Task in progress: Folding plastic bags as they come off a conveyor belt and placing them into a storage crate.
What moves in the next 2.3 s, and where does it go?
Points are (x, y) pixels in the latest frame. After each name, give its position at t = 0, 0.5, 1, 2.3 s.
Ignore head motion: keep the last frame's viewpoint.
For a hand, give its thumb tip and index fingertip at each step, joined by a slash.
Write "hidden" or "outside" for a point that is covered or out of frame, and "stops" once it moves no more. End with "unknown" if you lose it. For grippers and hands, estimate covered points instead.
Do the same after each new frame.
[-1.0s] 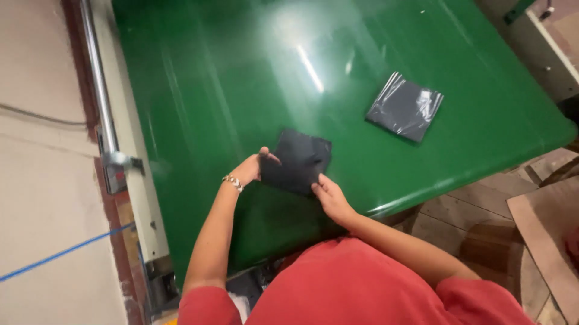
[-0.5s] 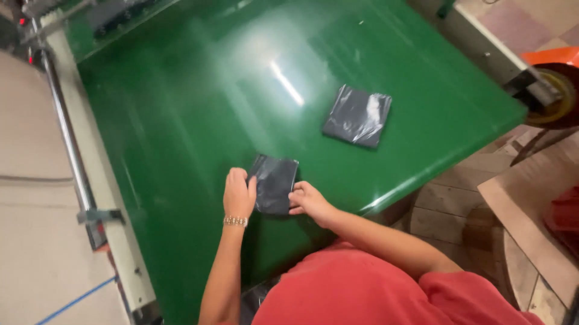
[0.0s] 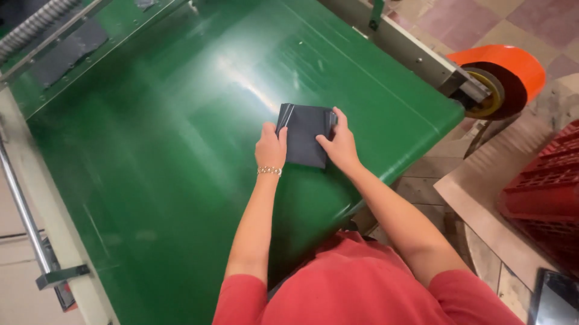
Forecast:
folded black plastic bag: (304, 135) (308, 136) (361, 146) outside
left hand: (285, 129)/(275, 132) (296, 128)/(281, 129) (355, 144)/(356, 135) (402, 191)/(404, 182)
right hand: (318, 138)/(334, 109) (320, 139)/(332, 110) (369, 150)/(357, 117) outside

